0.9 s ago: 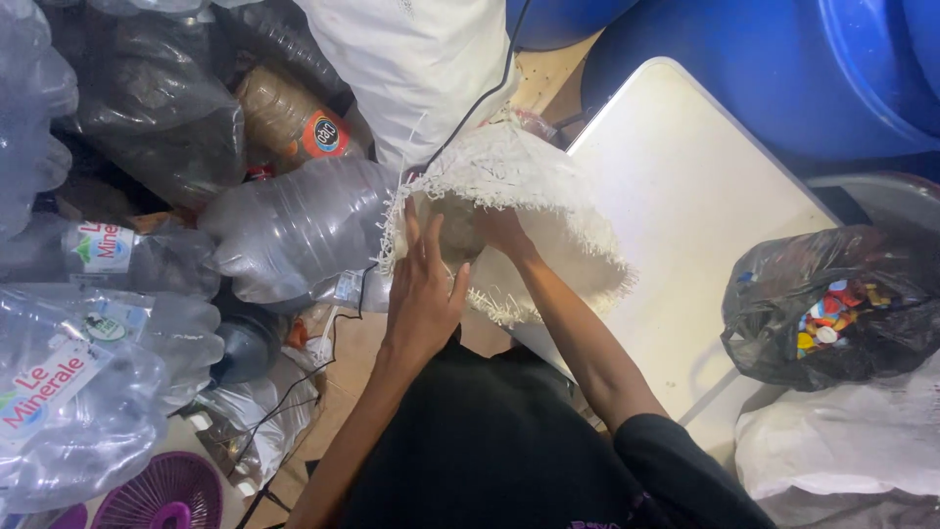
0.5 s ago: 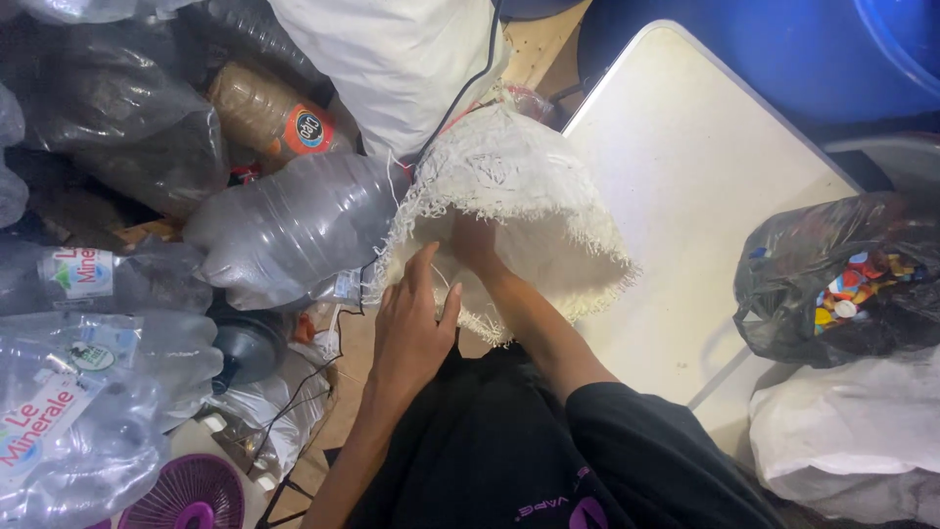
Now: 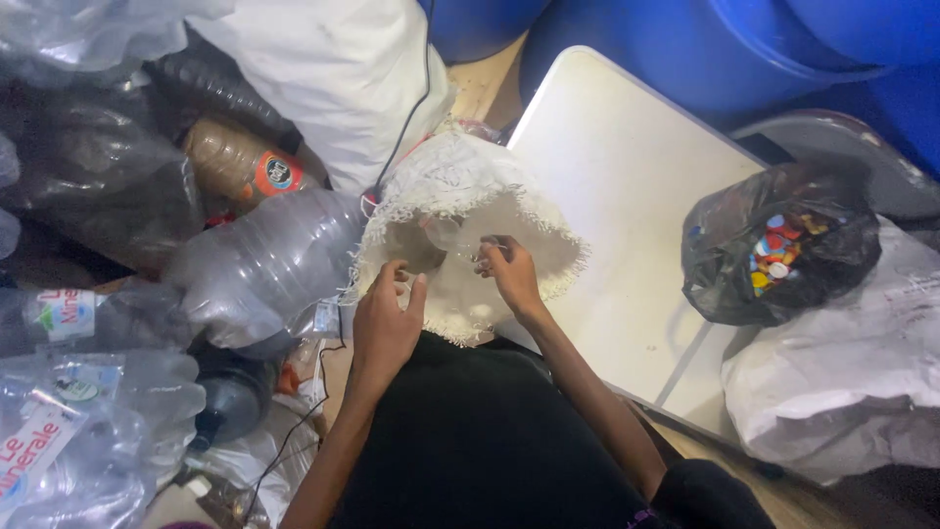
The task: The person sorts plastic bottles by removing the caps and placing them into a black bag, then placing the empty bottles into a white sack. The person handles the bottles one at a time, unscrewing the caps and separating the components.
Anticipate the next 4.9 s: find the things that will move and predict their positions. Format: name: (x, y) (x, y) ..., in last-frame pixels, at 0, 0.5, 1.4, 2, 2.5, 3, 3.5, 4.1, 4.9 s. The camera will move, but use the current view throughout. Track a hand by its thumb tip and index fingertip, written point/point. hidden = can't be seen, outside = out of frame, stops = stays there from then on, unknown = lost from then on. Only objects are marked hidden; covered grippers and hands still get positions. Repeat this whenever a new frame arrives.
small clear plastic bottle: (458, 242) (606, 330) (691, 335) (707, 339) (735, 393) (717, 434) (763, 455) (752, 452) (918, 483)
red bottle cap: hidden hidden hidden (781, 315) (797, 406) (805, 465) (824, 483) (787, 474) (889, 496)
left hand: (427, 278)/(405, 259) (633, 353)/(635, 321) (707, 353)/(704, 327) (721, 356)/(711, 331) (749, 415)/(739, 384) (744, 456)/(718, 438) (765, 480)/(741, 429) (733, 459)/(760, 430) (764, 434)/(777, 390)
right hand: (487, 244)/(485, 237) (625, 362)/(613, 339) (793, 282)/(803, 290) (787, 328)/(788, 325) (789, 422)/(804, 412) (797, 472)/(822, 453) (824, 487)/(835, 485) (810, 480)/(773, 467) (897, 489)/(900, 495)

